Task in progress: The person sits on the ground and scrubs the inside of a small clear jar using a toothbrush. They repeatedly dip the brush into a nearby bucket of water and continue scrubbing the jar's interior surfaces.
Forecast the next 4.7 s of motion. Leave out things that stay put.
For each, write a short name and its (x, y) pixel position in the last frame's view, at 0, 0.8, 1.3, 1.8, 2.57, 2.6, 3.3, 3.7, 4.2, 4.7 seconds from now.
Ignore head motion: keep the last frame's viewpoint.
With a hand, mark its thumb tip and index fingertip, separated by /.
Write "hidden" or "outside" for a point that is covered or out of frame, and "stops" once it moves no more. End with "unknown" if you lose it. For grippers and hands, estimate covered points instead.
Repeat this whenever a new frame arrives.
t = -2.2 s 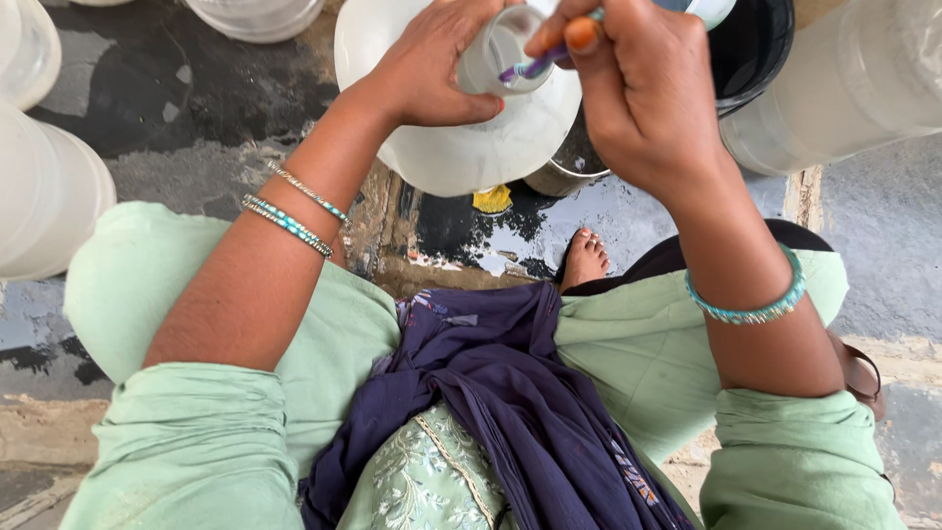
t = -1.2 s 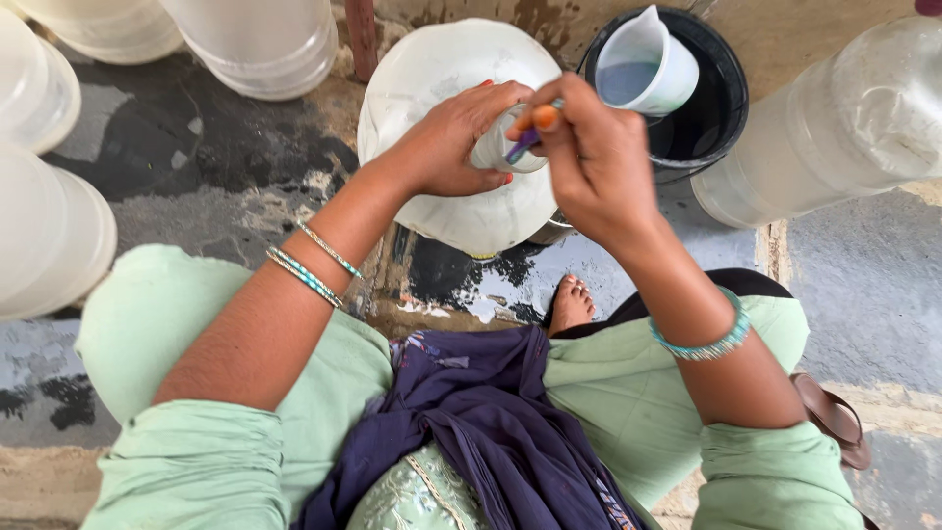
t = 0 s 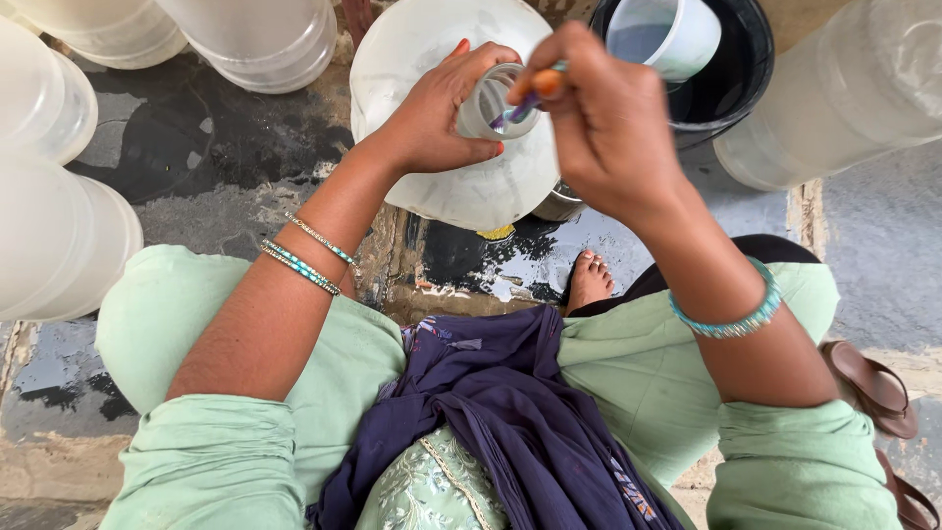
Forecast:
purple and teal toothbrush: (528, 100) (519, 103) (539, 73) (517, 120) (518, 104) (521, 101) (528, 105) (559, 114) (586, 115) (529, 100)
left hand: (501, 151)/(518, 63) (500, 153)/(518, 65) (505, 154)/(500, 64) (502, 176)/(530, 75) (509, 171)/(532, 72) (510, 170)/(531, 68) (508, 163)/(522, 74) (503, 168)/(521, 85) (507, 168)/(524, 85) (509, 142)/(504, 49)
right hand: (540, 64)/(544, 87) (518, 63)/(525, 82) (600, 22)/(566, 39) (514, 93)/(523, 100) (527, 55)/(526, 82) (531, 51)/(527, 80) (540, 55)/(539, 84) (597, 73)/(595, 113) (653, 74)/(634, 112) (537, 83)/(539, 82)

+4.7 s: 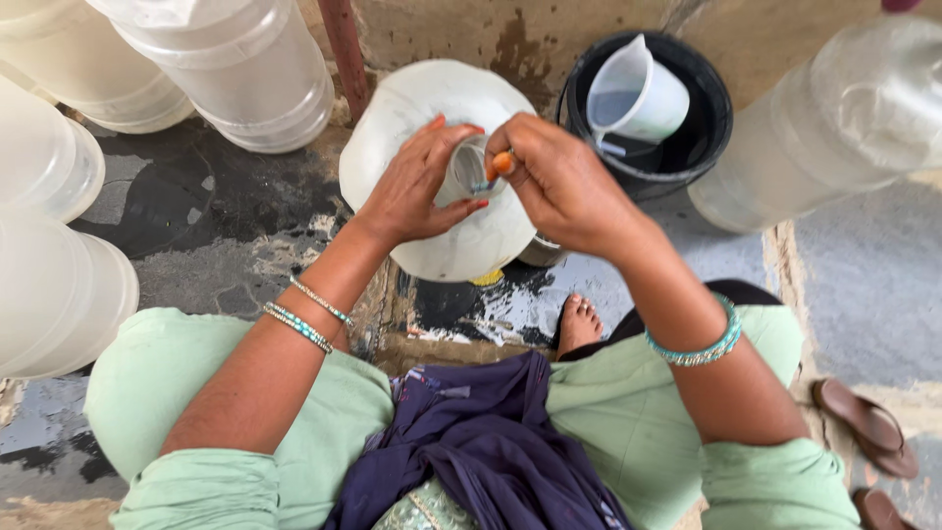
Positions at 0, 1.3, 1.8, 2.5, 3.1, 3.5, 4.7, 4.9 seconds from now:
large translucent plastic water jug: (445, 171) (453, 176) (452, 178) (455, 181) (459, 184) stops
purple and teal toothbrush: (493, 174) (539, 177) (542, 181) (502, 177) (496, 169) (498, 189) stops
left hand: (484, 202)/(475, 125) (469, 213)/(491, 148) (470, 217)/(495, 148) (475, 222)/(498, 162) (476, 227)/(508, 136) (480, 230)/(518, 157) (486, 226)/(523, 154) (486, 226)/(518, 140)
right hand: (499, 160)/(502, 158) (550, 168)/(549, 174) (576, 160)/(565, 177) (503, 145)/(504, 163) (506, 136)/(495, 157) (487, 146)/(506, 180) (466, 184)/(492, 190) (489, 166)/(499, 182)

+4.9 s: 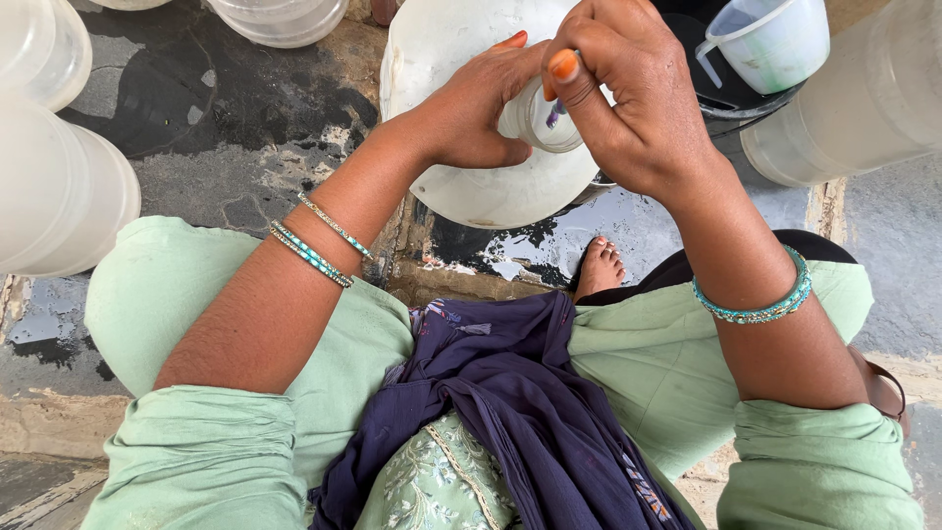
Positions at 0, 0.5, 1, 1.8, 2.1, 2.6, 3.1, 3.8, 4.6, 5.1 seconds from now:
large translucent plastic water jug: (496, 106) (500, 88) (487, 105) (489, 100) (485, 95) stops
purple and teal toothbrush: (559, 103) (572, 44) (564, 70) (553, 82) (624, 47) (591, 61) (569, 71) (606, 73) (596, 89) (559, 49)
left hand: (526, 151)/(578, 44) (548, 148)/(557, 35) (519, 161)/(559, 55) (509, 154)/(549, 78) (504, 143)/(550, 66) (509, 143)/(555, 67) (532, 151)/(556, 63) (525, 121)/(545, 73) (533, 132)/(552, 71) (532, 131)/(553, 71)
right hand: (563, 67)/(564, 93) outside/(580, 20) (604, 9)/(569, 38) (545, 12)/(546, 53) outside/(675, 5) outside/(603, 22) (589, 7)/(582, 48) (688, 13)/(657, 44) (653, 39)/(638, 72) (614, 1)/(574, 23)

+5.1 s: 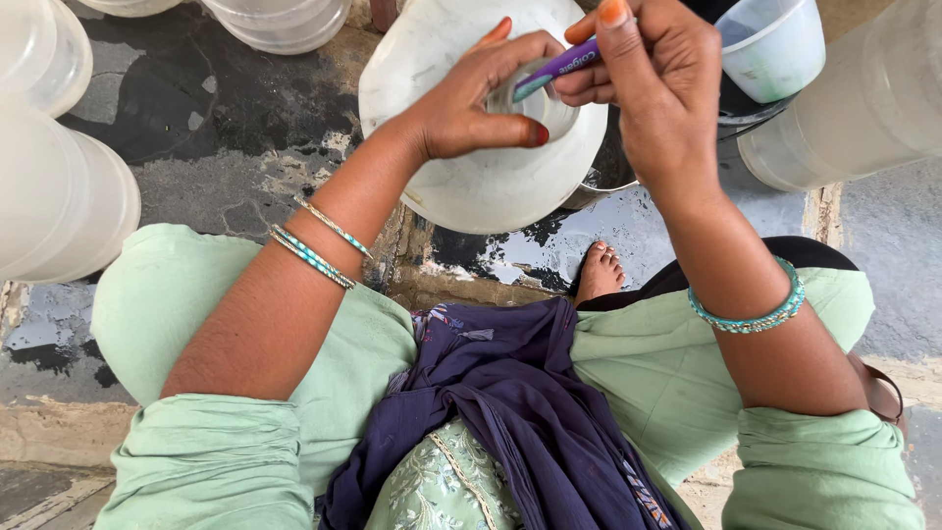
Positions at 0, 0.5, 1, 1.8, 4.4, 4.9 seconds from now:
purple and teal toothbrush: (568, 62) (563, 88) (558, 121) (564, 109) hidden (530, 92)
left hand: (538, 142)/(559, 83) (533, 167)/(581, 73) (541, 175)/(576, 111) (548, 176)/(582, 107) unknown
right hand: (623, 16)/(583, 37) (581, 33)/(562, 73) (548, 96)/(562, 108) (560, 50)/(567, 99) unknown

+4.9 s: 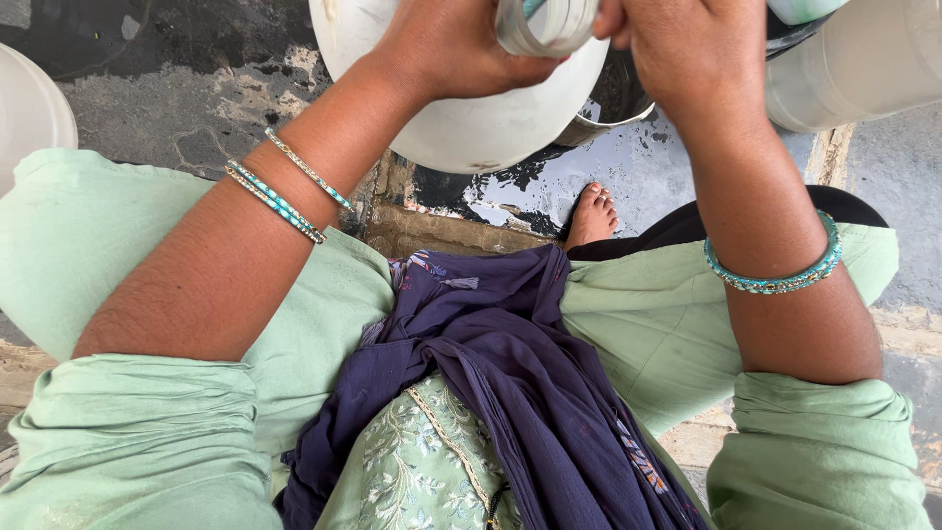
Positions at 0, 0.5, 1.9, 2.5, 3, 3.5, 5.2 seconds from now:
purple and teal toothbrush: (531, 7) (571, 6) outside outside (551, 27) (550, 15) outside
right hand: outside/(607, 9) outside outside outside outside (552, 16)/(555, 8) outside

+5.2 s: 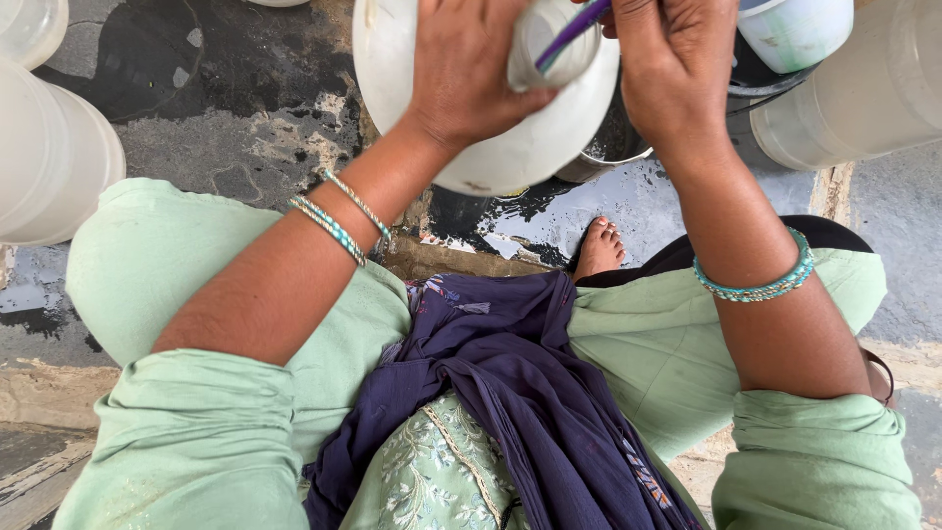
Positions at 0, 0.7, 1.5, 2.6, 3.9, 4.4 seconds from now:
large translucent plastic water jug: (490, 66) (481, 68) (495, 78) (492, 68) (511, 91) hidden
purple and teal toothbrush: (580, 25) (588, 34) (565, 74) (589, 22) (578, 60) hidden
left hand: (546, 91)/outside (543, 107)/outside (537, 134)/(594, 54) (551, 118)/(578, 1) (541, 111)/(537, 56) unknown
right hand: outside/(592, 3) outside/(597, 20) (588, 61)/(602, 67) outside/(604, 0) (739, 64)/(742, 86) unknown

